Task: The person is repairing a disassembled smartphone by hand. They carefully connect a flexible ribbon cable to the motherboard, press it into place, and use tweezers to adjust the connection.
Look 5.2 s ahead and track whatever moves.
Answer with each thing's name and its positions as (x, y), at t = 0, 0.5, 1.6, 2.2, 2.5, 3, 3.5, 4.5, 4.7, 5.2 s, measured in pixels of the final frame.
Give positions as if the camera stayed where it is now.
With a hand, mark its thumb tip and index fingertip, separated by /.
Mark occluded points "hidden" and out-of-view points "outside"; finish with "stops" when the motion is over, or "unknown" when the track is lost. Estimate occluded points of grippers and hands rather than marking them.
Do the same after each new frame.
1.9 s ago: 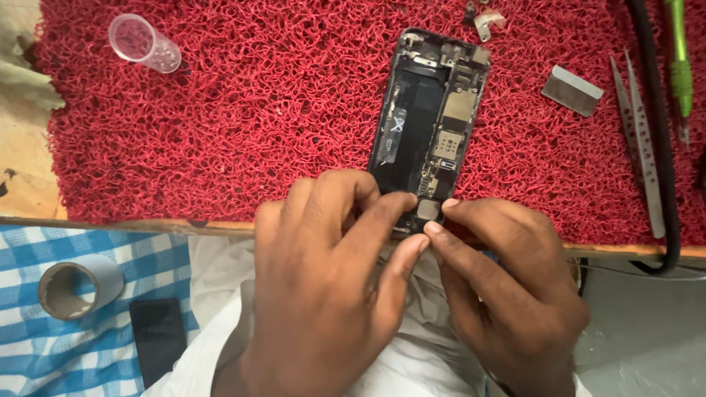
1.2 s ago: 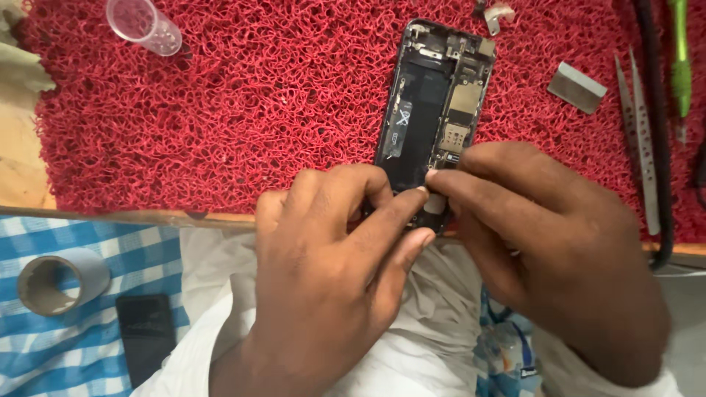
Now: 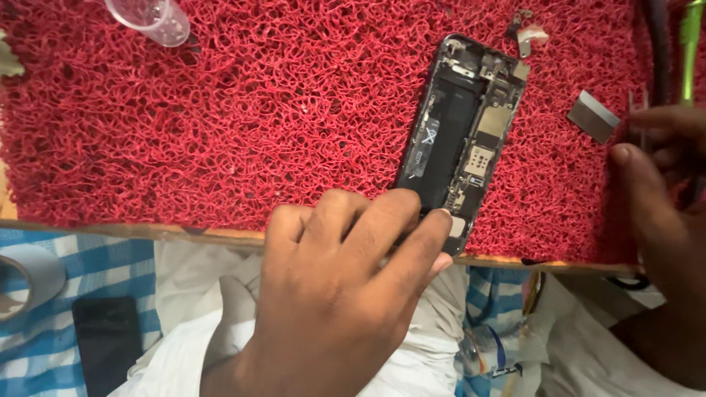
opened black smartphone: (461, 142) (460, 156) (454, 145) (448, 142) (446, 144) (450, 147) (449, 144) (456, 136) (444, 152) (444, 245)
metal tweezers: (641, 149) (683, 165) (568, 260) (567, 250) (564, 256) (568, 287) (571, 279) (599, 218) (631, 191) (642, 86)
left hand: (447, 262)/(440, 215) (450, 277)/(444, 226) (450, 260)/(434, 213) (443, 254)/(439, 206) (444, 254)/(435, 204) (447, 260)/(431, 209) (442, 254)/(435, 208) (444, 261)/(435, 219) (423, 264)/(424, 241) (405, 319)/(424, 299)
right hand: (622, 156)/(644, 126) (685, 169)/outside (494, 233)/(507, 213) (490, 225)/(509, 212) (490, 229)/(500, 212) (489, 255)/(494, 225) (486, 242)/(491, 220) (501, 205)/(517, 193) (522, 205)/(533, 193) (586, 207)/(617, 173)

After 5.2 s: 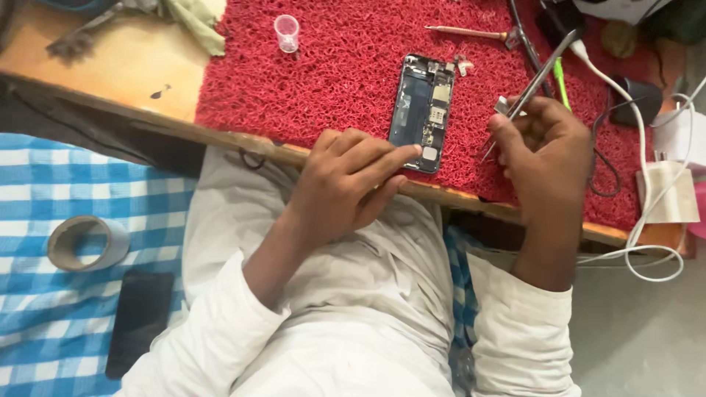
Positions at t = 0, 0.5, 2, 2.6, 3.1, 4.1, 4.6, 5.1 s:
opened black smartphone: (421, 112) (438, 114) (431, 79) (427, 74) (429, 75) (437, 70) (442, 65) (443, 66)
metal tweezers: (528, 94) (509, 85) stops
left hand: (402, 178)/(413, 151) (419, 200)/(438, 168) (405, 145)/(433, 122) (411, 141)/(424, 115) (410, 142)/(428, 117) (407, 149)/(424, 123) (414, 149)/(429, 116) (422, 152)/(437, 114)
right hand: (495, 120)/(508, 105) (457, 207)/(468, 168) (439, 136)/(450, 105) (416, 156)/(442, 102) (449, 133)/(454, 96) (470, 162)/(456, 117) (462, 164)/(450, 119) (455, 157)/(452, 126)

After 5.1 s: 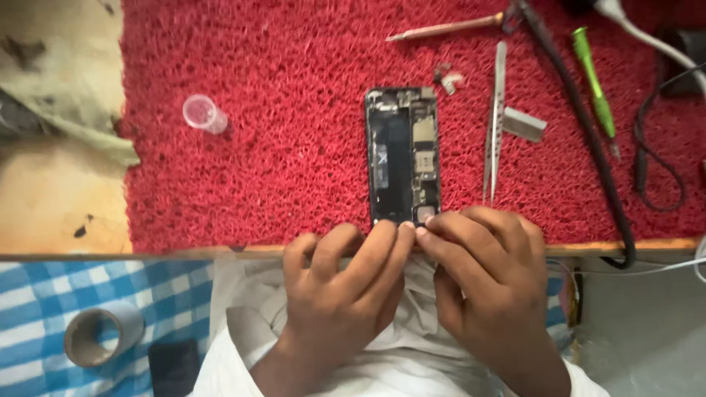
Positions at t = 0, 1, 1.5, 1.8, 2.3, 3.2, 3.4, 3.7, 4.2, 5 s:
opened black smartphone: (404, 159) (413, 191) (400, 179) (390, 177) (383, 180) (373, 189) (377, 184) (378, 185) (384, 193) (375, 190)
left hand: (400, 263)/(405, 225) (402, 284)/(411, 260) (386, 273)/(399, 249) (381, 270)/(391, 244) (375, 264)/(385, 244) (368, 286)/(375, 256) (371, 289)/(376, 249) (371, 288)/(379, 246) (373, 292)/(384, 250) (371, 288)/(379, 242)
right hand: (441, 256)/(426, 232) (492, 168)/(493, 130) (422, 143)/(421, 105) (413, 147)/(401, 110) (421, 174)/(382, 122) (418, 217)/(381, 138) (404, 240)/(397, 110) (412, 243)/(393, 128) (424, 260)/(408, 142) (405, 236)/(403, 163)

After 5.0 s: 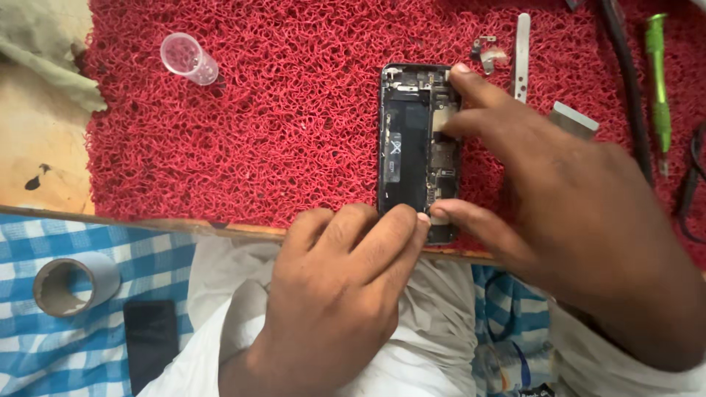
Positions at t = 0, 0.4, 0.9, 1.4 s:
opened black smartphone: (419, 153) (419, 161) (425, 156) (432, 170)
metal tweezers: (518, 97) (518, 97) (518, 97) (530, 139)
left hand: (402, 265)/(418, 215) (418, 261)/(422, 227) (402, 271)/(422, 222) (425, 268)/(419, 234)
right hand: (445, 210)/(459, 124) (448, 220)/(473, 142) (514, 128)/(553, 84) (538, 173)/(548, 62)

